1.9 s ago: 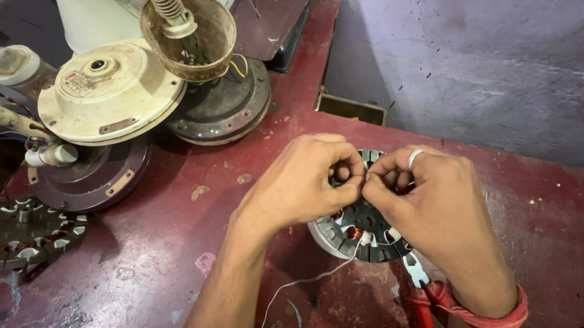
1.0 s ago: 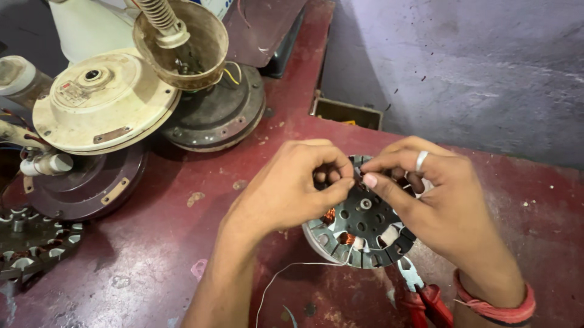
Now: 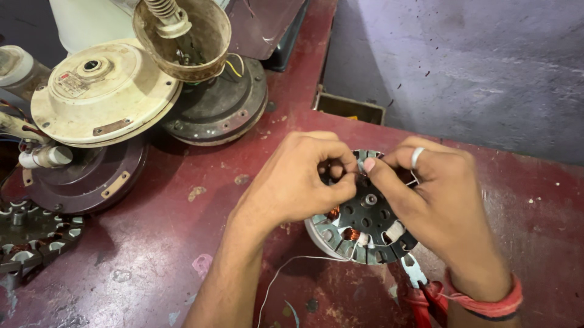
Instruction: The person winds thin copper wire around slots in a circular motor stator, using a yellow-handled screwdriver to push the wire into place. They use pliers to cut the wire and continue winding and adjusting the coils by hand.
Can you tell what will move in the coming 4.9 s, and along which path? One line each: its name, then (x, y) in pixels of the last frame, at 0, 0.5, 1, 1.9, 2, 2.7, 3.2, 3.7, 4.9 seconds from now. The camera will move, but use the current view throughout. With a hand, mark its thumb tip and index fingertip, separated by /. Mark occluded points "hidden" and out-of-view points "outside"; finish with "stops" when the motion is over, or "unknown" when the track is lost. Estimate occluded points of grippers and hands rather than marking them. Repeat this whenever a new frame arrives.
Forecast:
left hand: (350, 181)/(347, 173) (348, 179)/(350, 171) (348, 177)/(346, 173) (348, 177)/(348, 173) (349, 178)/(348, 172) (355, 163)/(351, 158) (350, 183)/(353, 169) (349, 178)/(347, 172) (340, 171)/(339, 164)
right hand: (372, 166)/(378, 168) (379, 189)/(373, 170) (374, 186)/(378, 173) (374, 189)/(371, 165) (369, 177)/(372, 164) (368, 174)/(370, 168) (372, 167)/(360, 144) (376, 182)/(377, 177) (377, 176)/(371, 155)

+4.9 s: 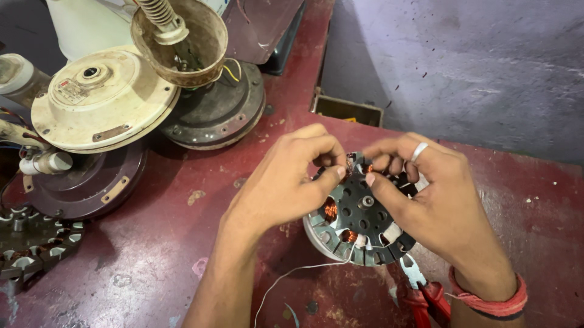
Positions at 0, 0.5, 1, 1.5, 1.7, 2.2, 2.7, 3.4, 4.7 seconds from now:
left hand: (338, 173)/(337, 166) (332, 180)/(330, 173) (343, 178)/(345, 168) (340, 181)/(347, 173) (341, 178)/(346, 172) (343, 173)/(343, 165) (339, 169)/(341, 166) (334, 180)/(338, 173) (345, 182)/(342, 176)
right hand: (374, 177)/(368, 157) (364, 179)/(363, 160) (365, 170)/(367, 174) (365, 155)/(364, 159) (367, 157)/(364, 163) (364, 169)/(367, 163) (372, 173)/(377, 169) (376, 173)/(373, 152) (372, 167)/(367, 158)

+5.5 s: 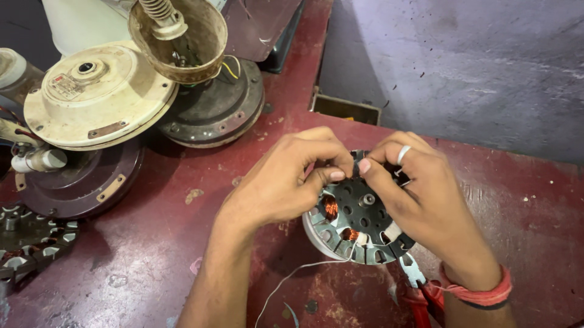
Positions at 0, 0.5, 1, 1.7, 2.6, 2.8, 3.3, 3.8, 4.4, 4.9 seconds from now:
thin copper wire: (355, 169) (360, 166) (391, 157) (395, 149) (350, 173) (351, 174) (351, 176) (357, 169) (352, 171) (335, 180)
left hand: (338, 174)/(346, 170) (343, 166)/(349, 161) (349, 179)/(348, 172) (346, 158)/(344, 157) (336, 176)/(346, 147) (338, 179)/(346, 147) (340, 184)/(346, 149) (344, 175)/(338, 171) (340, 182)/(334, 182) (325, 181)/(316, 178)
right hand: (366, 165)/(371, 169) (374, 170)/(375, 164) (450, 129)/(443, 131) (499, 138)/(488, 136) (366, 182)/(366, 163) (364, 177)/(364, 169) (366, 178)/(361, 145) (371, 164)/(376, 154) (367, 163)/(374, 141) (341, 188)/(348, 140)

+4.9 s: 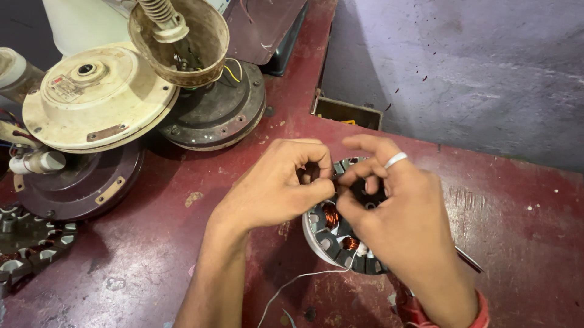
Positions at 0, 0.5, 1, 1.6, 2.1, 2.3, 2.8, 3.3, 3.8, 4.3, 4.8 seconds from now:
thin copper wire: (336, 185) (345, 186) (356, 182) (356, 182) (355, 179) (348, 173) (344, 177) (347, 179) (351, 178) (347, 170) (348, 175)
left hand: (325, 187)/(317, 183) (326, 178)/(319, 182) (344, 191)/(356, 170) (343, 183)/(345, 176) (346, 180)/(343, 175) (333, 151)/(330, 155) (331, 169)/(333, 162) (331, 161)/(330, 163) (339, 157)/(332, 166) (337, 127)/(335, 138) (341, 179)/(343, 170)
right hand: (341, 193)/(349, 146) (358, 194)/(353, 182) (366, 190)/(364, 179) (367, 188)/(365, 183) (365, 187)/(364, 180) (360, 188)/(362, 177) (352, 194)/(356, 145) (355, 195)/(363, 163) (362, 193)/(381, 164) (359, 187)/(361, 171) (357, 181)/(358, 171)

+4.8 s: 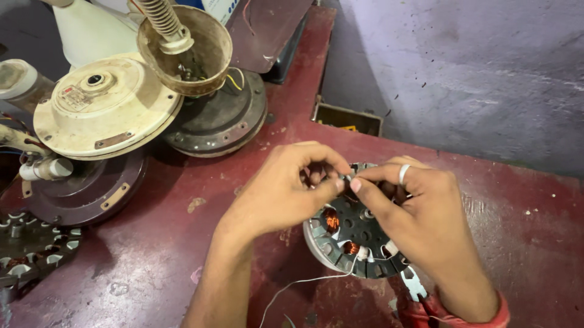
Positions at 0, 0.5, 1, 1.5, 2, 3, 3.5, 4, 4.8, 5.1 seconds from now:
thin copper wire: (348, 180) (361, 187) (368, 189) (348, 181) (355, 178) (353, 170) (362, 181) (356, 181) (349, 173) (351, 179)
left hand: (341, 185)/(343, 175) (344, 199)/(348, 188) (351, 185)/(365, 182) (341, 178)/(345, 171) (348, 185)/(344, 183) (344, 163)/(352, 155) (351, 184)/(345, 179) (363, 165)/(360, 171) (347, 163)/(353, 162) (350, 169)/(349, 174)
right hand: (357, 187)/(358, 176) (372, 175)/(372, 171) (382, 193)/(375, 184) (356, 195)/(356, 175) (366, 172)/(369, 163) (364, 190)/(367, 168) (376, 180)/(375, 173) (358, 197)/(360, 182) (349, 196)/(359, 177) (352, 192)/(355, 179)

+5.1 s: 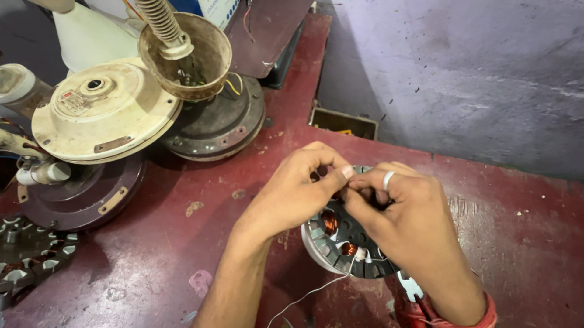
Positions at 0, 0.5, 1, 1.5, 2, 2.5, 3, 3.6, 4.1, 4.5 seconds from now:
red-handled cutting pliers: (420, 306) (420, 306) (420, 306) (420, 306) (420, 306) (420, 306) (420, 306) (437, 296) (425, 212) (410, 212)
thin copper wire: (349, 182) (364, 176) (377, 180) (401, 169) (370, 181) (375, 173) (375, 166) (369, 166) (367, 164) (372, 159)
left hand: (347, 172)/(346, 177) (349, 175)/(347, 181) (353, 203)/(355, 185) (355, 190)/(352, 184) (354, 191)/(355, 183) (347, 186)/(358, 175) (346, 188)/(354, 173) (354, 176)/(348, 169) (357, 171)/(357, 170) (359, 174)/(360, 169)
right hand: (350, 195)/(352, 182) (375, 170)/(374, 169) (403, 161)/(403, 159) (465, 151)/(462, 141) (381, 170)/(378, 170) (458, 235)/(450, 228) (506, 247)/(491, 232) (443, 314)/(436, 286) (435, 215)/(423, 168) (433, 213)/(428, 159)

